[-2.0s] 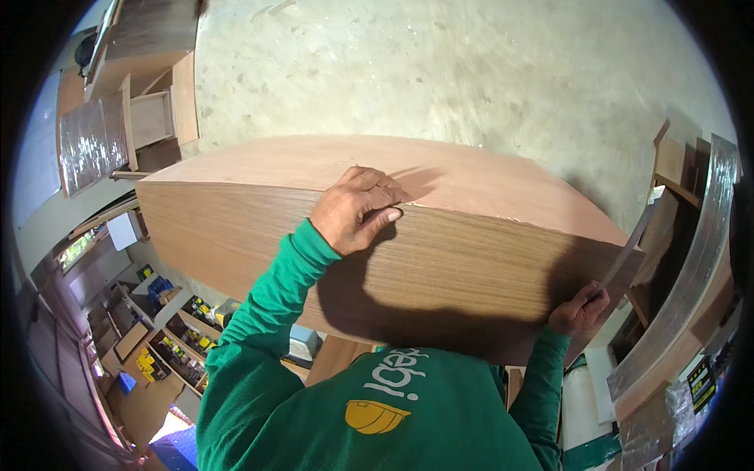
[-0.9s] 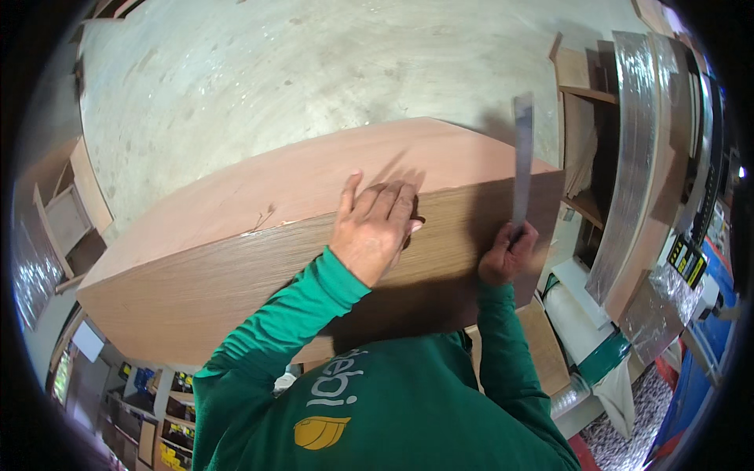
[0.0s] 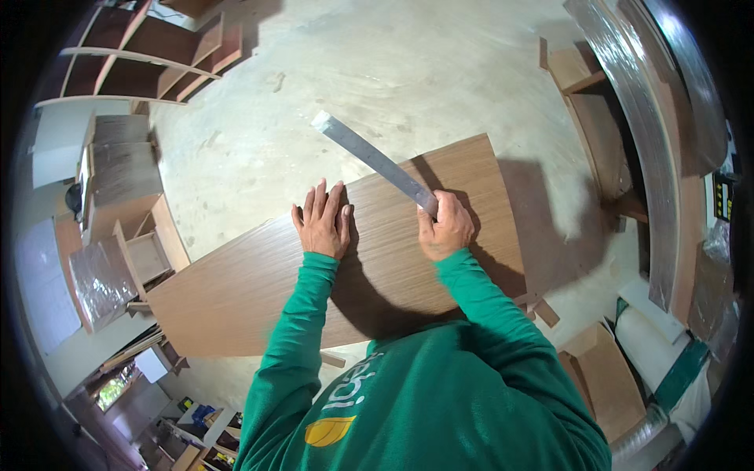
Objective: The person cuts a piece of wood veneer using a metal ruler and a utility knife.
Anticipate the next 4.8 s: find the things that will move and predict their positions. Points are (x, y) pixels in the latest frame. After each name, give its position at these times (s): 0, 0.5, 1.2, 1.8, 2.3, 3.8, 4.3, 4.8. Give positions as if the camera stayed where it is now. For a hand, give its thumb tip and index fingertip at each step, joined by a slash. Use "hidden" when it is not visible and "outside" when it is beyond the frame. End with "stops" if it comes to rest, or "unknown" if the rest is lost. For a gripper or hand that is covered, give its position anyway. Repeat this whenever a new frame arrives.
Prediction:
long flat steel ruler-like blade: (383, 166) (399, 171) (339, 192) (341, 195) (344, 192) (332, 191) (344, 190) (348, 188)
left hand: (346, 210)/(342, 185) (324, 198)/(311, 173) (324, 221)/(315, 196) (319, 213)/(317, 200) (323, 209)/(320, 197) (330, 218)/(324, 189) (334, 216)/(325, 188) (337, 217)/(323, 206)
right hand: (422, 206)/(437, 192) (446, 176)/(449, 170) (384, 196)/(385, 188) (380, 187)/(383, 186) (381, 179)/(383, 177) (367, 204)/(366, 198) (379, 192)/(385, 183) (379, 182)/(384, 176)

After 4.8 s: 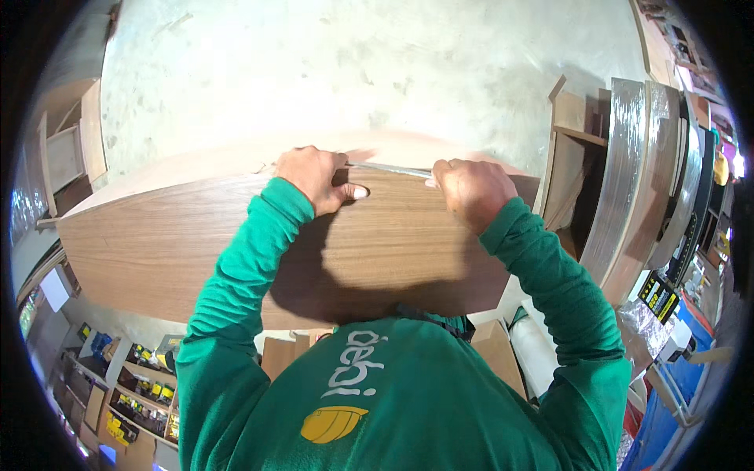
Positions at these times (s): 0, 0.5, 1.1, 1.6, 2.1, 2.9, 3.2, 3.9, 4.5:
long flat steel ruler-like blade: (395, 170) (397, 173) (436, 127) (565, 120) (553, 119) (395, 167) (390, 171) (407, 131) (436, 130)
left hand: (364, 197)/(340, 172) (369, 199)/(357, 159) (368, 182)/(356, 143) (394, 171)/(389, 164) (385, 158)/(384, 156) (350, 182)/(343, 149) (357, 198)/(351, 151) (355, 166)/(346, 130) (382, 168)/(379, 162)
right hand: (442, 184)/(445, 177) (443, 193)/(446, 189) (483, 141)/(494, 144) (527, 168)/(510, 169) (527, 163)/(510, 163) (448, 200)/(450, 188) (436, 206)/(440, 198) (476, 167)/(483, 165) (472, 187)/(482, 181)

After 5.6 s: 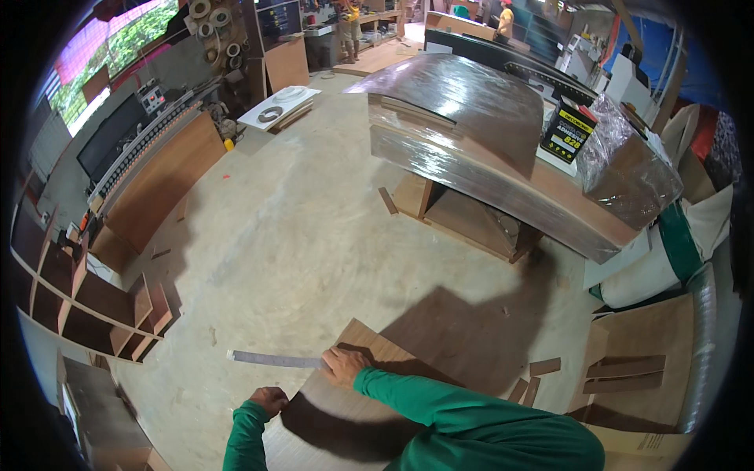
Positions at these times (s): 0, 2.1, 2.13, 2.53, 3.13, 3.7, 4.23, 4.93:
long flat steel ruler-like blade: (284, 361) (287, 355) (287, 356) (284, 357) (295, 365) (369, 399) (408, 285) (362, 231)
left hand: (283, 403)/(284, 400) (297, 397)/(298, 397) (297, 396)/(298, 396) (297, 400)/(292, 398) (386, 445)/(357, 444) (379, 438)/(353, 440) (355, 382)/(345, 426) (339, 375)/(342, 423)
right hand: (325, 369)/(330, 360) (329, 364)/(335, 356) (329, 363)/(335, 356) (325, 363)/(331, 356) (337, 368)/(345, 360) (420, 395)/(427, 393) (448, 290)/(452, 295) (397, 232)/(400, 234)

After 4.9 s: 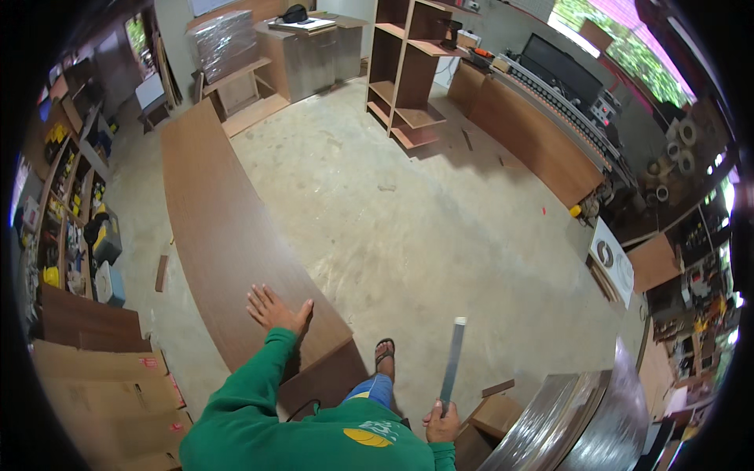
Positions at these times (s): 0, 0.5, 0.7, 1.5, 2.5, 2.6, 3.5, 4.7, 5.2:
long flat steel ruler-like blade: (452, 366) (467, 271) (455, 253) (420, 156) (473, 224) (488, 231) (609, 279) (633, 381) (650, 400)
left hand: (309, 301)/(263, 285) (307, 306)/(262, 287) (309, 302)/(264, 287) (291, 276)/(262, 290) (370, 194)/(367, 193) (385, 193)/(382, 192) (546, 219)/(543, 221) (632, 320)/(628, 317) (641, 353)/(639, 354)
right hand: (440, 403)/(437, 405) (466, 307)/(466, 310) (461, 285)/(461, 289) (435, 176)/(436, 179) (465, 232)/(464, 244) (481, 242)/(477, 258) (607, 276)/(606, 280) (633, 380)/(628, 384) (651, 402)/(647, 404)

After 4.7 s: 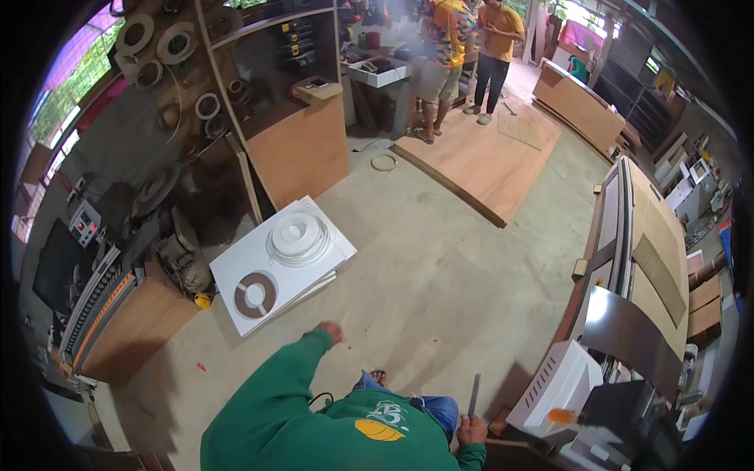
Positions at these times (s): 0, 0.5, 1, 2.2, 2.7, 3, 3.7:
long flat steel ruler-like blade: (474, 399) (541, 299) (587, 213) (614, 148) (617, 133) (613, 118) hidden
left hand: (353, 340)/(345, 338) (432, 294)/(433, 298) (453, 249)/(450, 252) (545, 164)/(542, 165) (560, 131)/(559, 131) (573, 152)/(571, 153) (559, 108)/(559, 108)
right hand: (467, 419)/(468, 426) (545, 309)/(544, 313) (592, 219)/(589, 221) (614, 144)/(613, 146) (616, 131)/(614, 132) (613, 118)/(612, 118) (597, 138)/(597, 141)

